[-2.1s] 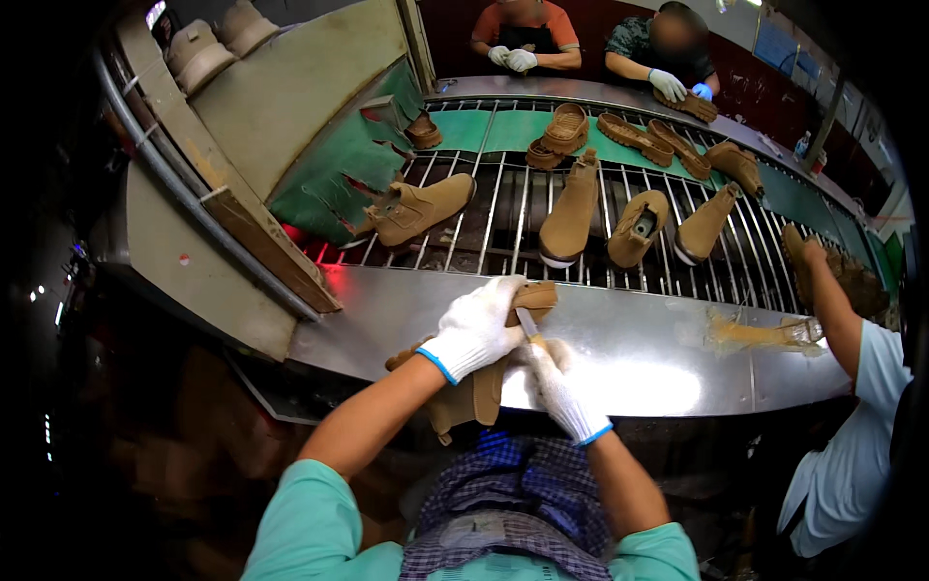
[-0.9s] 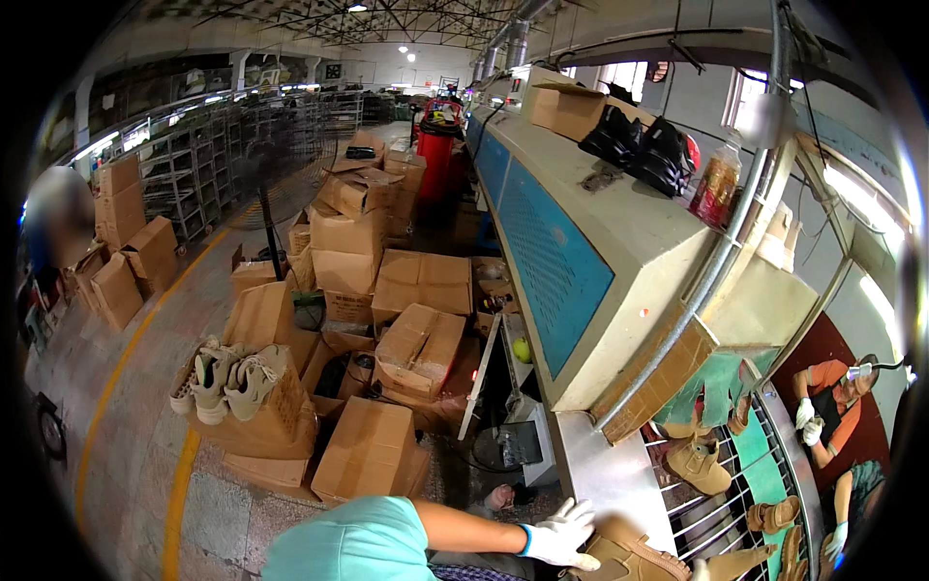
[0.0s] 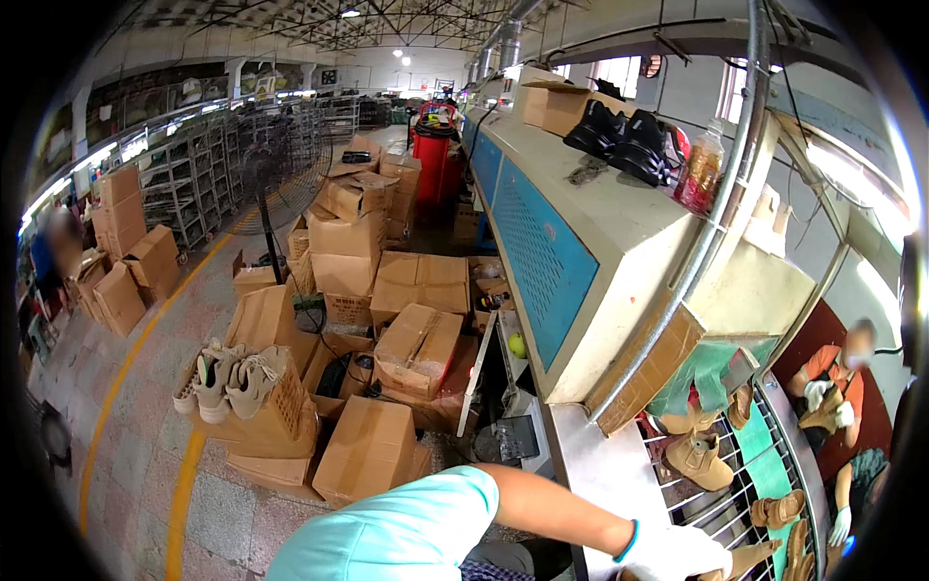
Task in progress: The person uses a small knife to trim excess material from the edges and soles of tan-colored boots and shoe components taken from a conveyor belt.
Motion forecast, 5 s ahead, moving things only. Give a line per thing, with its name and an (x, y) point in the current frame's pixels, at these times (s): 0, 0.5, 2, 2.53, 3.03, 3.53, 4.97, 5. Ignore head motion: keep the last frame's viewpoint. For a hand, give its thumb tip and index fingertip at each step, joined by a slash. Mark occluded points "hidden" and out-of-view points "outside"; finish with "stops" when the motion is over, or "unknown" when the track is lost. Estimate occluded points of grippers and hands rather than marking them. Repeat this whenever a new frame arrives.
tan boot with sole: (657, 561) outside outside hidden hidden hidden hidden hidden
tan rubber sole: (785, 507) (785, 507) (785, 507) (785, 507) (789, 507) (777, 511) (630, 579) (630, 579)
tan rubber sole: (764, 513) (764, 513) (764, 513) (764, 513) (765, 514) (750, 522) (602, 454) (602, 454)
tan suede boot upper: (749, 558) (749, 558) (749, 558) (749, 558) (749, 558) hidden outside outside
left hand: outside outside (581, 530)/(603, 514) (597, 548)/(612, 538) (598, 549)/(612, 536) (593, 547)/(598, 537) (608, 540)/(615, 529) (607, 539)/(614, 528)

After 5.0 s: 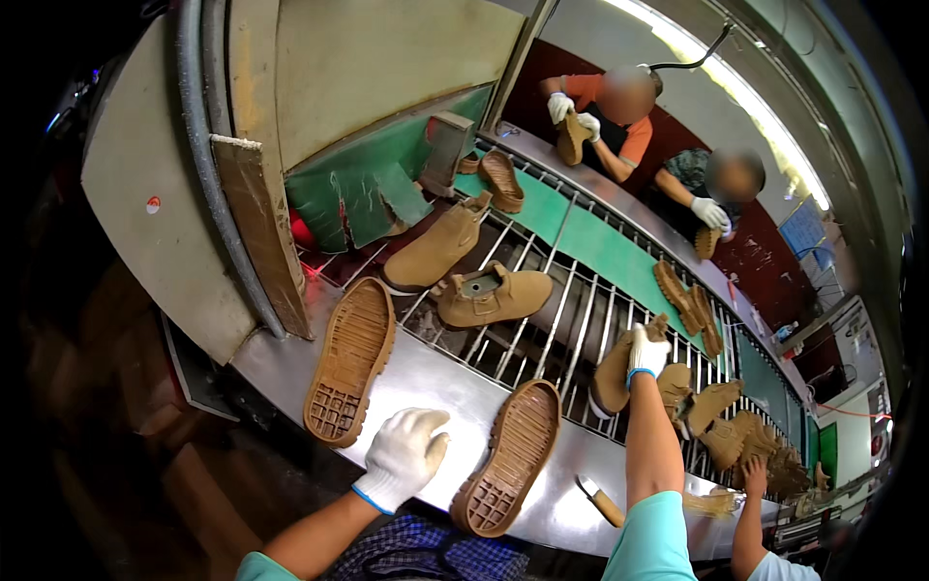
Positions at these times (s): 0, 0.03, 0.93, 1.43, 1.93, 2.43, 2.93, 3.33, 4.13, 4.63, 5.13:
tan rubber sole: (509, 458) (509, 458) (497, 441) (527, 543) (491, 557) (470, 560) (482, 559) (486, 552) (489, 563) (481, 564) (460, 549)
tan suede boot upper: (621, 370) (615, 367) (544, 551) (497, 549) outside outside outside outside outside outside outside
left hand: (443, 434)/(440, 416) (441, 435)/(439, 416) (530, 385)/(517, 348) (550, 521)/(553, 429) (528, 545)/(550, 502) (502, 513)/(512, 525) (528, 525)/(538, 524) (530, 510)/(540, 513) (542, 547)/(548, 538) (541, 546)/(546, 540) (517, 526)/(532, 532)
right hand: (637, 324)/(654, 335) (637, 322)/(652, 338) outside (527, 553)/(502, 539) outside/(507, 574) outside outside outside outside outside/(465, 579) outside/(457, 580)

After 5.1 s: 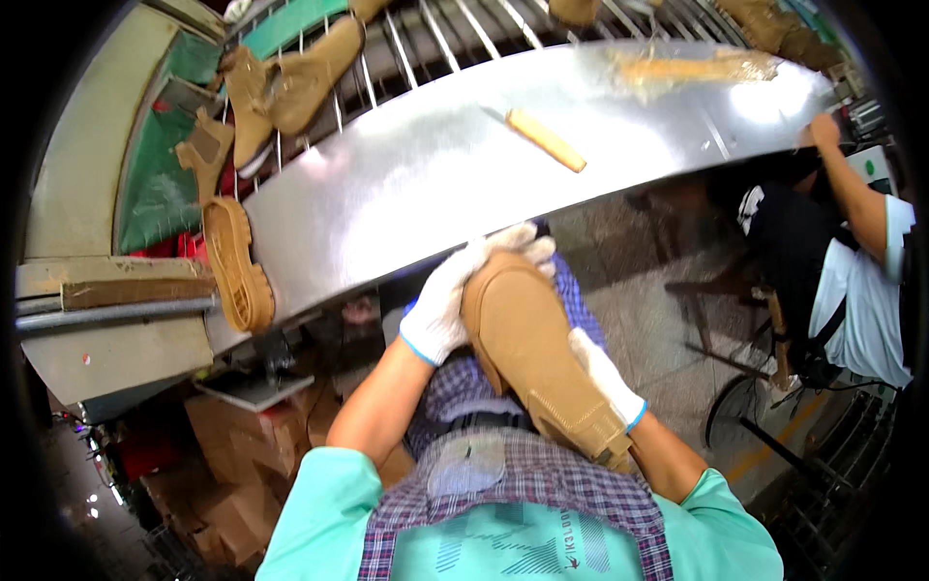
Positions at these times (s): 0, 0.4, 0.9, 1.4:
small wooden-handled knife: (540, 137) (540, 137) (555, 152) (449, 235)
tan rubber sole: (483, 312) (427, 292) (433, 278) (407, 278)
tan suede boot upper: (540, 356) (441, 317) (444, 307) (416, 312)
left hand: (480, 239)/(530, 233) (379, 182)/(428, 187) (388, 176)/(431, 178) (400, 233)/(423, 183)
right hand: (564, 333)/(538, 347) (473, 326)/(490, 327) (590, 174)/(572, 140) (445, 256)/(464, 221)

